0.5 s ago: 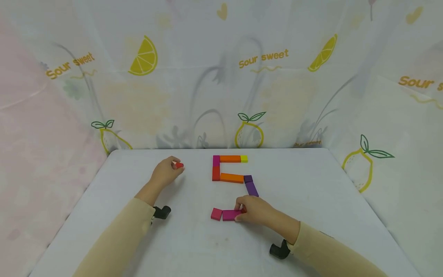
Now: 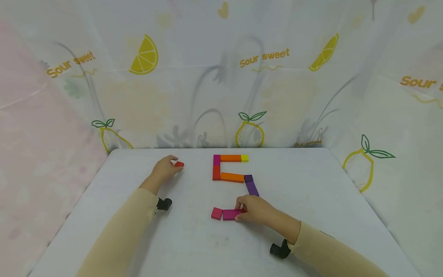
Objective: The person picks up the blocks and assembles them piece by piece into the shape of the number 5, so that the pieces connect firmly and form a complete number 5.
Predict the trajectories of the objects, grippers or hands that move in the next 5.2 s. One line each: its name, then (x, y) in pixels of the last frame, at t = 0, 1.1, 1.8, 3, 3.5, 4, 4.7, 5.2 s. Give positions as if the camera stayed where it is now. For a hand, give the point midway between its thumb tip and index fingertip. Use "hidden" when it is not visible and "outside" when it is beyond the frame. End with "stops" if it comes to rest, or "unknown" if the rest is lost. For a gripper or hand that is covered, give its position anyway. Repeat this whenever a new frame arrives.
small red square block: (179, 164) (179, 165) (185, 171) (199, 197) (204, 204) (206, 207) stops
left hand: (176, 164) (175, 166) (182, 172) (197, 199) (202, 206) (205, 209) stops

